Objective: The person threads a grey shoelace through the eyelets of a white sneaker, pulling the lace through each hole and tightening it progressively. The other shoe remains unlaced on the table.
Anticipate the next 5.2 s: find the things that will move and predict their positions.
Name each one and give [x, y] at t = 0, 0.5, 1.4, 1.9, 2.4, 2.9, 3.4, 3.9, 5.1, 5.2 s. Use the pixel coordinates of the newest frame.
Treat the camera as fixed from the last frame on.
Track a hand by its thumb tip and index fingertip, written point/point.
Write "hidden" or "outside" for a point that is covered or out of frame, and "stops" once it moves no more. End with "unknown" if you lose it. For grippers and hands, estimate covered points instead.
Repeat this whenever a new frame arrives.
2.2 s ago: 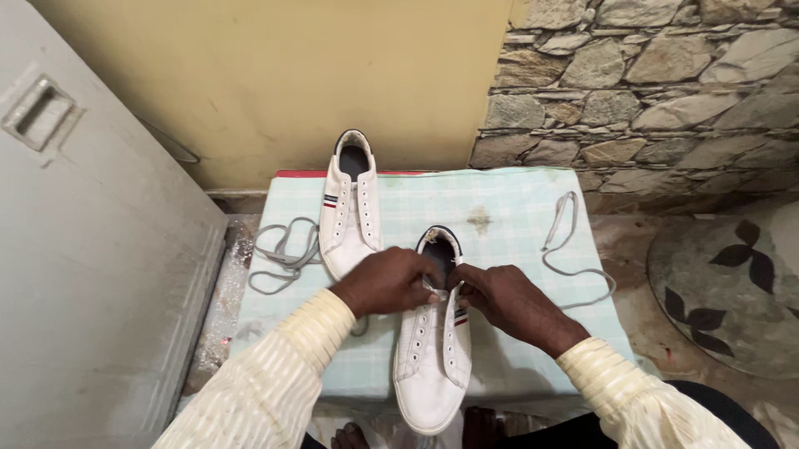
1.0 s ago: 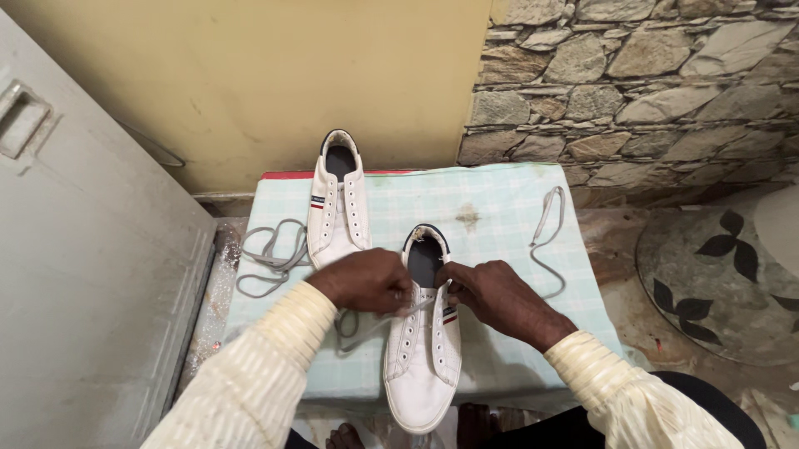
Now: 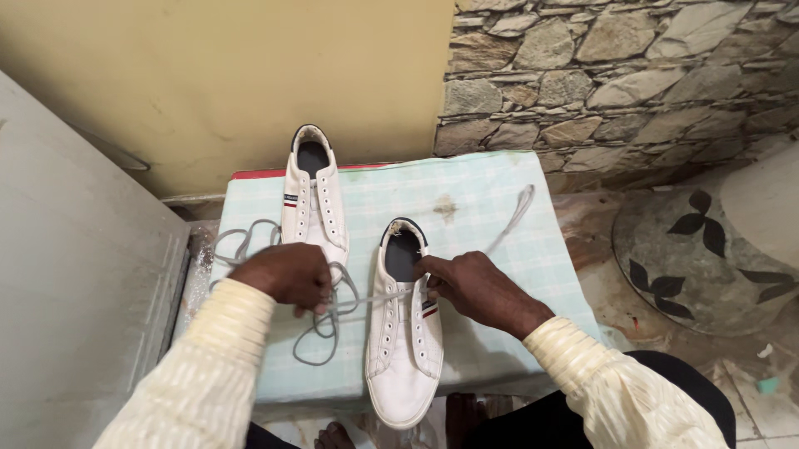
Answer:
grey shoelace: [350, 303] [406, 290] [408, 301] [408, 288] [419, 275] [416, 277] [395, 302] [397, 306] stops
left hand: [319, 308]/[314, 308] [404, 295]/[406, 287] [405, 302]/[408, 293] [365, 314]/[366, 310] [368, 312]/[364, 311] [368, 312]/[364, 311] [375, 312]/[371, 311] [375, 316]/[371, 317] [383, 335]/[372, 330] [386, 335]/[374, 333]
right hand: [432, 291]/[417, 272] [427, 294]/[421, 278] [430, 290]/[422, 277] [474, 250]/[455, 241] [552, 109]/[547, 114] [555, 74]/[569, 75] [438, 271]/[425, 247] [424, 289]/[413, 275] [427, 289]/[425, 277] [428, 287]/[427, 280]

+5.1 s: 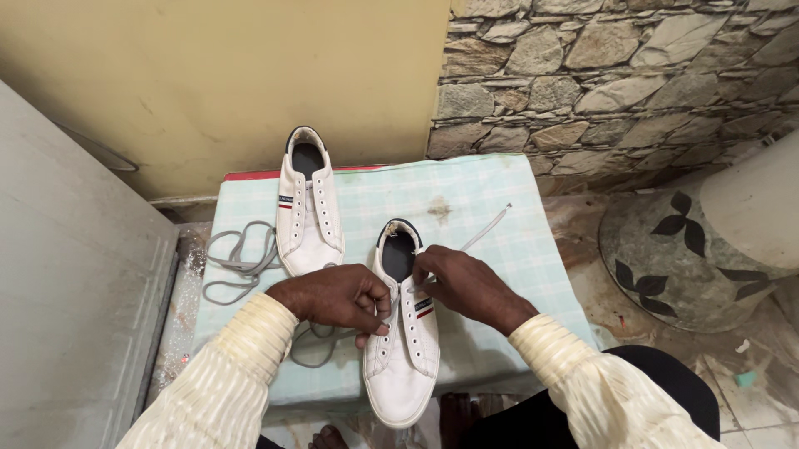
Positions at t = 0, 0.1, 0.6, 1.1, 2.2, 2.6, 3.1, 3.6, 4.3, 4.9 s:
grey shoelace: [392, 309] [394, 309] [396, 308] [397, 306] [397, 280] [406, 263] [406, 260] [406, 259] [416, 248] [413, 242]
left hand: [383, 335]/[372, 330] [387, 335]/[374, 333] [389, 333]/[377, 333] [390, 331]/[378, 332] [381, 291]/[372, 300] [376, 284]/[368, 293] [376, 280]/[369, 288] [377, 276]/[371, 284] [379, 270]/[373, 276] [385, 273]/[377, 276]
right hand: [424, 290]/[423, 278] [425, 288]/[424, 281] [423, 296]/[424, 285] [422, 297]/[425, 284] [422, 293]/[417, 268] [448, 242]/[454, 237] [445, 244]/[447, 238] [442, 248]/[441, 241] [452, 235]/[457, 226] [432, 246]/[439, 232]

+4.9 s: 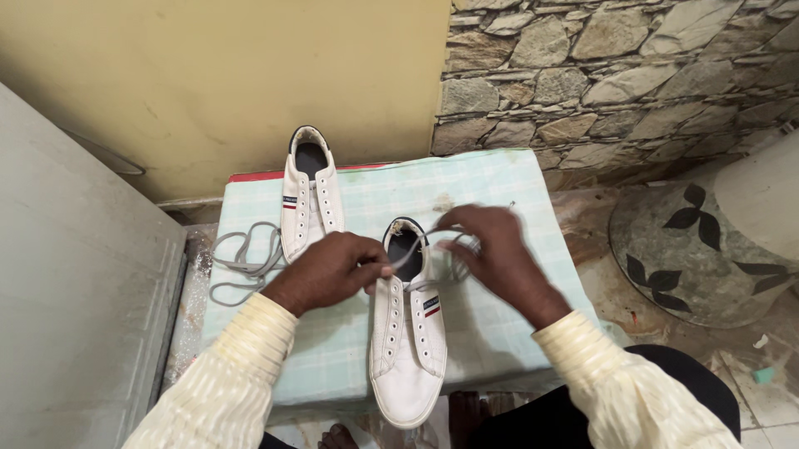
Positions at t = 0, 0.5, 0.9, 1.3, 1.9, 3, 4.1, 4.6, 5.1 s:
grey shoelace: [418, 241] [406, 266] [429, 243] [408, 264] [432, 242] [434, 240] [464, 273] stops
left hand: [390, 273]/[382, 276] [386, 276]/[381, 278] [375, 267]/[370, 272] [388, 272]/[381, 276] [382, 263]/[371, 269] [393, 283]/[395, 273] [382, 322]/[390, 317] [378, 320]/[388, 315] [384, 353]/[368, 342]
right hand: [438, 245]/[444, 230] [424, 264]/[427, 245] [461, 232]/[467, 230] [429, 262]/[429, 256] [466, 235]/[470, 234] [433, 272]/[427, 264] [408, 341]/[404, 335] [399, 346]/[397, 338] [401, 340]/[399, 312]

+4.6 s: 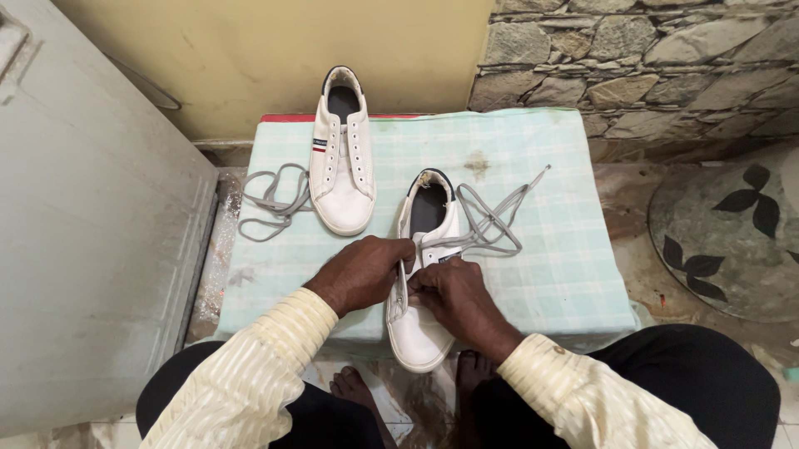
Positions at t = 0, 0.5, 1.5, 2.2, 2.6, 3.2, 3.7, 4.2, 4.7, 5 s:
grey shoelace: [484, 227] [483, 228] [477, 229] [469, 235] [456, 243] [448, 243] [390, 297] [364, 287] [362, 299] [390, 303]
left hand: [395, 268]/[405, 264] [398, 302]/[383, 289] [381, 299]/[371, 290] [335, 283]/[331, 271] [383, 302]/[378, 285] [385, 308]/[382, 291] [369, 308]/[370, 283] [336, 288]/[336, 274] [319, 291]/[319, 277] [385, 302]/[377, 293]
right hand: [413, 296]/[413, 288] [416, 291]/[417, 263] [417, 308]/[403, 284] stops

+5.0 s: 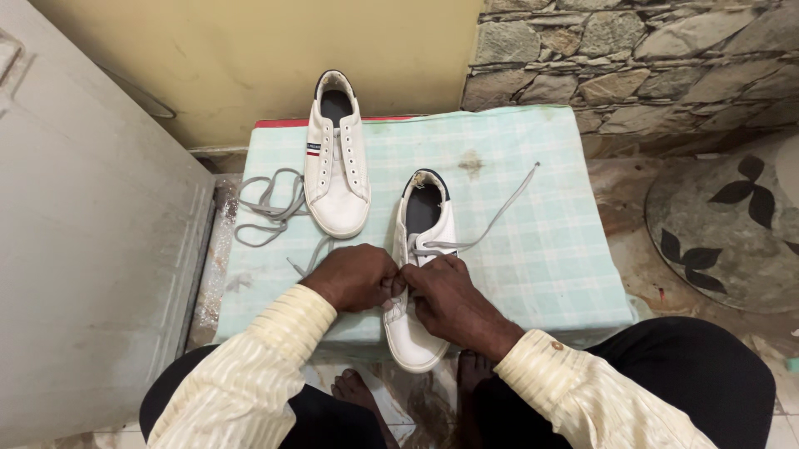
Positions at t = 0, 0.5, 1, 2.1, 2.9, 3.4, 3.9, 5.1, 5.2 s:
grey shoelace: [390, 303] [393, 301] [392, 305] [403, 303] [327, 292] [335, 300] [325, 310] [297, 319] [295, 319]
white sneaker: [418, 267] [420, 266] [422, 272] [426, 277] [432, 284] [432, 289] [419, 297] [407, 300] [407, 300]
left hand: [384, 302]/[376, 294] [382, 313]/[377, 293] [375, 325]/[367, 305] [386, 313]/[379, 306] [404, 306]/[397, 298] [407, 309]/[401, 307] [395, 315]/[390, 313] [378, 321]/[376, 326] [379, 323]/[375, 327]
right hand: [422, 305]/[400, 288] [418, 304]/[400, 288] [443, 255]/[441, 237] [446, 248]/[448, 242] [451, 249]/[454, 237] [448, 261]/[454, 252] [441, 269]/[443, 263] [443, 252]/[448, 249] [448, 249]/[454, 244]

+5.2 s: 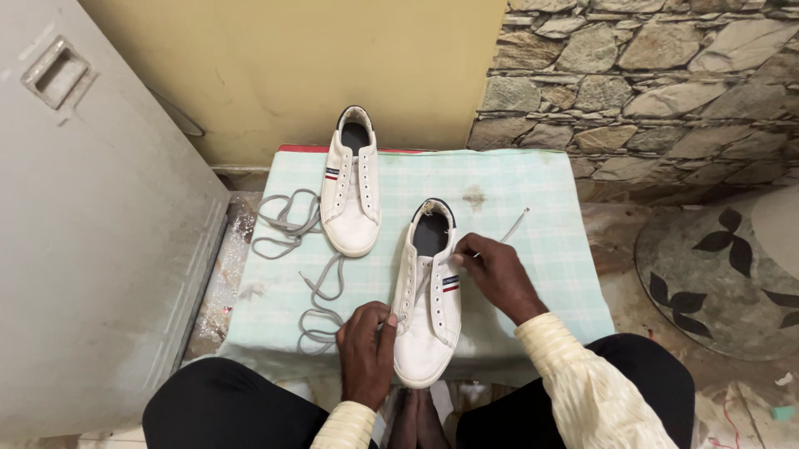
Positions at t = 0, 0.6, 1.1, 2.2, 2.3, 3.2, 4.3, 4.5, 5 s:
grey shoelace: [320, 309] [362, 310] [427, 318] [586, 263] [585, 262] [505, 270] [494, 274] [492, 271] [518, 301]
left hand: [392, 318]/[388, 322] [451, 368]/[448, 359] [442, 344]/[449, 342] [418, 305]/[414, 305] [417, 307]/[413, 305] [423, 314]/[417, 313] [410, 309]/[405, 299] [437, 317]/[434, 313] [437, 314]/[437, 314]
right hand: [456, 258]/[461, 254] [421, 325]/[418, 319] [455, 323]/[455, 334] [434, 344]/[423, 338] [400, 371]/[386, 365] [434, 324]/[433, 312] [466, 311]/[467, 312] [458, 318]/[459, 316] [453, 318]/[455, 315]

